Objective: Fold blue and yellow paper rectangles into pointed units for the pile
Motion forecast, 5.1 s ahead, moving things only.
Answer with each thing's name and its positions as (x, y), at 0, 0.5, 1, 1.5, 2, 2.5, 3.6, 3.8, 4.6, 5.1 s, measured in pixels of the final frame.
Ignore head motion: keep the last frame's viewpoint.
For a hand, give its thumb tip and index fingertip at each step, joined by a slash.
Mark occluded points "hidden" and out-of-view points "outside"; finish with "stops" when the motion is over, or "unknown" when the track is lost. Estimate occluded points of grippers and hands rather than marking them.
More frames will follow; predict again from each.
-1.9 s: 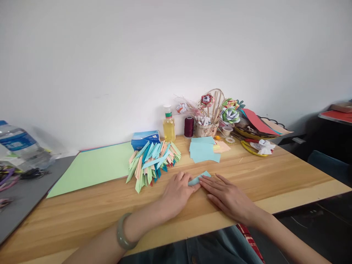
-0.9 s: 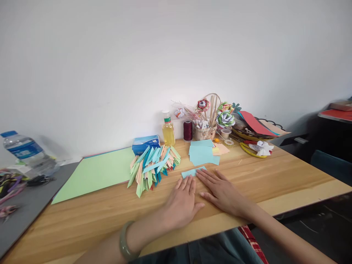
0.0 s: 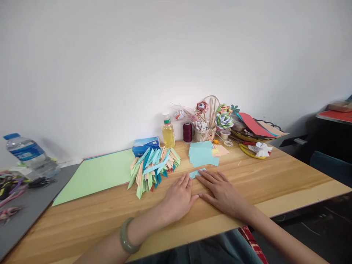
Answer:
light blue paper rectangle: (195, 175) (194, 174) (197, 174) (196, 176) (196, 176) (188, 177) (192, 175) (192, 181) (195, 181) (196, 182)
left hand: (197, 195)/(191, 179) (196, 196)/(190, 180) (195, 195)/(191, 180) (184, 186)/(188, 184) (184, 184)/(188, 184) (185, 186)/(189, 177) (181, 185)/(187, 185) (181, 185)/(188, 187) (191, 191)/(189, 188) (190, 192)/(190, 187)
right hand: (200, 194)/(196, 177) (207, 190)/(201, 175) (196, 198)/(189, 181) (209, 189)/(204, 175) (204, 177)/(200, 170) (202, 182)/(196, 171) (201, 187)/(188, 182) (202, 181)/(194, 184) (203, 183)/(198, 183) (205, 182)/(202, 185)

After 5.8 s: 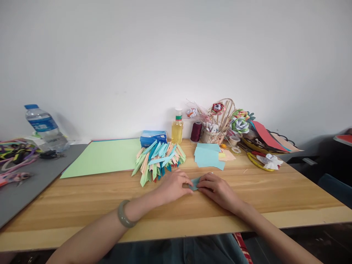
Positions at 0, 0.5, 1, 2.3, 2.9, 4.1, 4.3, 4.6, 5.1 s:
left hand: (192, 192)/(193, 188) (187, 187)/(190, 190) (189, 187)/(189, 189) (189, 190)/(188, 193) (188, 190)/(194, 189) (185, 189)/(195, 193) (185, 189)/(195, 194) (185, 189)/(196, 193) (189, 187)/(192, 187)
right hand: (199, 187)/(196, 189) (200, 187)/(197, 190) (200, 189)/(198, 194) (200, 185)/(203, 192) (201, 187)/(202, 192) (199, 186)/(201, 193) (199, 186)/(202, 192) (202, 186)/(203, 187) (196, 213)/(194, 196)

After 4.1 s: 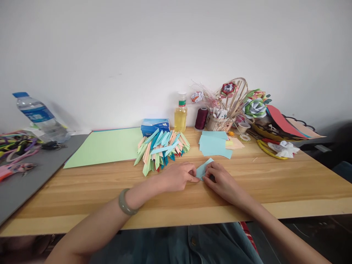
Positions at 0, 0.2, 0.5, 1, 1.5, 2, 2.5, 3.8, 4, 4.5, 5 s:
light blue paper rectangle: (202, 169) (203, 169) (204, 169) (205, 175) (212, 185) (210, 187) (209, 188) (210, 187) (208, 175) (205, 168) (204, 167)
left hand: (190, 178)/(201, 182) (190, 178)/(201, 183) (190, 179)/(202, 183) (195, 177)/(198, 176) (192, 176)/(200, 178) (193, 175)/(199, 175) (191, 176)/(200, 176) (186, 170)/(200, 175) (192, 168)/(203, 171) (196, 180)/(198, 181) (197, 181)/(196, 181)
right hand: (205, 176)/(208, 182) (205, 176)/(208, 181) (208, 176)/(209, 177) (203, 203)/(200, 186) (205, 168)/(204, 169) (208, 171)/(204, 174) (207, 175)/(207, 179) (225, 191)/(219, 195) (219, 183)/(213, 186) (211, 177)/(208, 180) (209, 173)/(211, 178)

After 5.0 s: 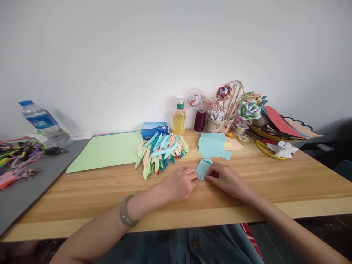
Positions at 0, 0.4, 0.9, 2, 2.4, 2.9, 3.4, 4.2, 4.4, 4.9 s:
light blue paper rectangle: (202, 169) (203, 168) (203, 169) (205, 173) (210, 179) (206, 184) stops
left hand: (196, 183)/(196, 183) (197, 182)/(199, 180) (199, 183)/(198, 182) (193, 178)/(197, 177) (190, 176)/(198, 177) stops
right hand: (208, 175)/(210, 180) (208, 175)/(209, 178) (208, 174)/(210, 180) (209, 190)/(201, 185) (205, 167)/(202, 166) (207, 170)/(205, 171) (207, 174)/(205, 177) (206, 176)/(204, 178) (207, 174)/(201, 175) (227, 178)/(222, 183)

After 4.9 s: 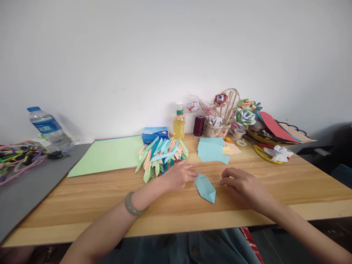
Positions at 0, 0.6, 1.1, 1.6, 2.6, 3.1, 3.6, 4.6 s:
light blue paper rectangle: (205, 188) (203, 179) (201, 177) (203, 177) (203, 176) (202, 176) (203, 176) (206, 176)
left hand: (188, 178)/(197, 182) (197, 185)/(195, 183) (194, 181)/(192, 181) (196, 181)/(193, 182) (197, 179)/(196, 183) (197, 178)/(193, 182) (196, 179)/(193, 182) (201, 184)/(203, 183)
right hand: (225, 181)/(221, 186) (218, 188)/(213, 187) (214, 180)/(210, 183) (217, 179)/(212, 182) (213, 175)/(215, 179) (211, 175)/(215, 177) (213, 176)/(215, 177) (217, 186)/(210, 183)

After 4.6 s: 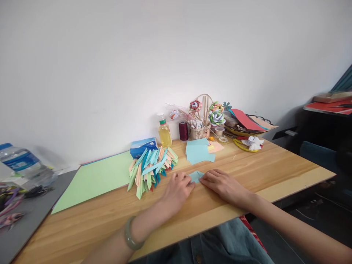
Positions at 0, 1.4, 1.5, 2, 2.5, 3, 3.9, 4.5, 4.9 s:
light blue paper rectangle: (196, 177) (201, 187) (201, 194) (197, 191) (195, 182) (195, 182) (195, 181) stops
left hand: (193, 186)/(195, 185) (186, 186)/(192, 187) (190, 189)/(194, 185) (193, 189)/(195, 190) (188, 183)/(189, 187) (191, 187)/(192, 189) (189, 185)/(190, 186) stops
right hand: (206, 184)/(200, 183) (214, 202)/(207, 208) (209, 216)/(199, 219) (208, 194)/(198, 186) (203, 184)/(204, 187) (206, 183)/(202, 185) (205, 179)/(202, 181) (203, 179)/(204, 184) (203, 177)/(203, 181)

